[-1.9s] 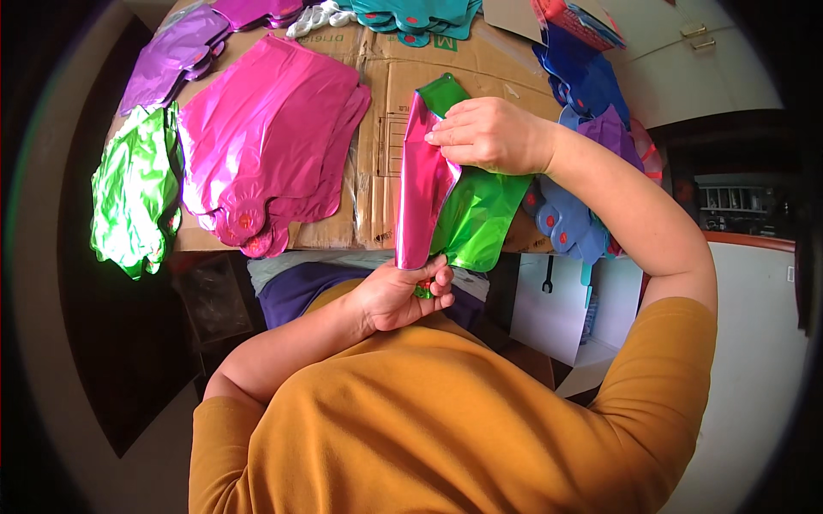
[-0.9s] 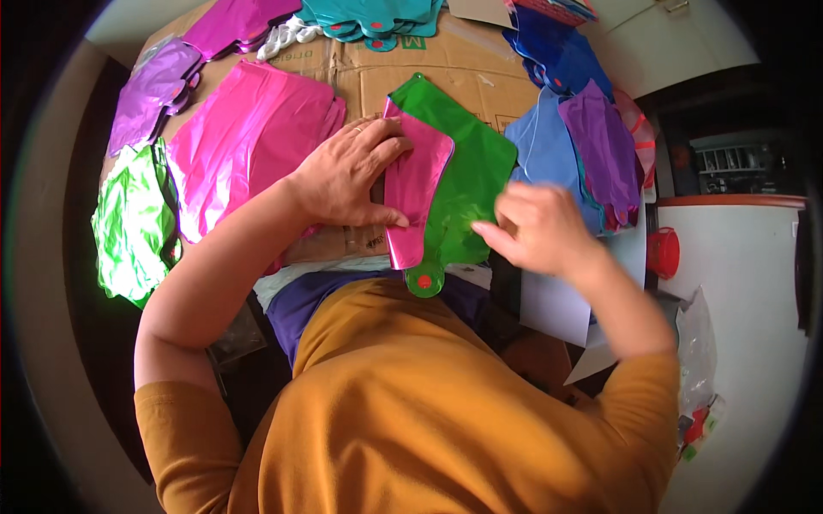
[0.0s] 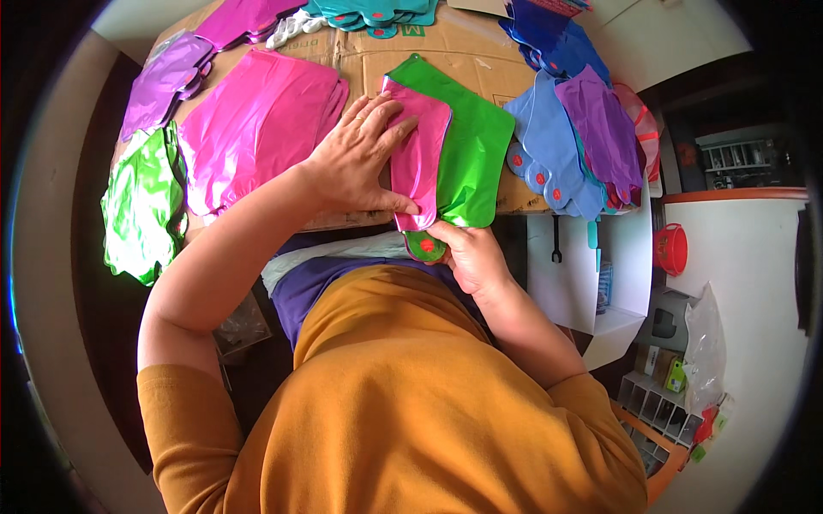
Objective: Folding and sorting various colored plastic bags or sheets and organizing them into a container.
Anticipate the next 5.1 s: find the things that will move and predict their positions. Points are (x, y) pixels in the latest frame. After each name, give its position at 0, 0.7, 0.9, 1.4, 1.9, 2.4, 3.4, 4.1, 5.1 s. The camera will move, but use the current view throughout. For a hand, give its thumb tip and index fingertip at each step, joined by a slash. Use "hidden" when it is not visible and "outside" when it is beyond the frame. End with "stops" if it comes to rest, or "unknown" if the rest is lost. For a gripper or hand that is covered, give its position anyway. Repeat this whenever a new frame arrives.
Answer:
pink and green foil balloon stack: (437, 158) (438, 156) (436, 158) (439, 159) (433, 156) (423, 152) stops
left hand: (411, 210)/(415, 117) (404, 206)/(417, 116) (406, 211)/(415, 114) (407, 211)/(418, 114) (408, 209)/(418, 114) (409, 207)/(407, 94) (408, 209)/(414, 108) (408, 211)/(412, 102) (410, 210)/(415, 100)
right hand: (428, 224)/(426, 198) (430, 222)/(429, 201) (460, 205)/(452, 213) (483, 143)/(492, 151) (479, 145)/(487, 142) (391, 197)/(408, 150) (424, 158)/(431, 97) (412, 159)/(429, 104) (408, 163)/(422, 97)

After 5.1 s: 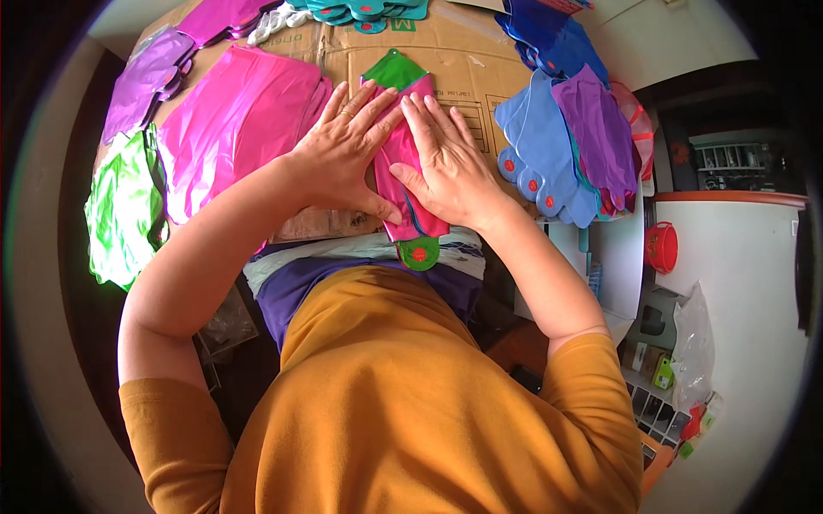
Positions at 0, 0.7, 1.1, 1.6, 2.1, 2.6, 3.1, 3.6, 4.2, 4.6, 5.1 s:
pink and green foil balloon stack: (404, 157) (408, 158) (410, 158) (410, 158) (402, 160) (409, 160) (413, 163) (419, 154) (426, 187) (431, 205) (414, 256)
right hand: (393, 168)/(409, 97) (468, 139)/(466, 125) (416, 135)/(436, 148) (431, 115)/(445, 112) (396, 183)/(415, 109) (489, 204)/(483, 194) (415, 129)/(415, 138) (432, 151)/(417, 149) (447, 201)/(435, 215) (466, 212)/(447, 226) (478, 202)/(442, 164)

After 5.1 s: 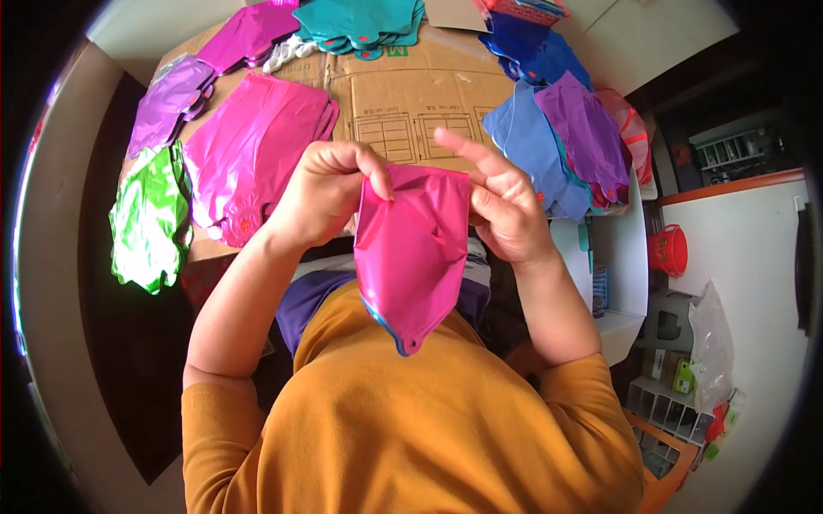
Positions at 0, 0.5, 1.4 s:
pink and green foil balloon stack: (413, 238) (417, 230) (412, 206)
left hand: (385, 179)/(386, 190) (382, 177)/(389, 188) (398, 214)/(398, 198)
right hand: (466, 188)/(432, 157) (467, 170)/(441, 169) (419, 237)/(410, 235)

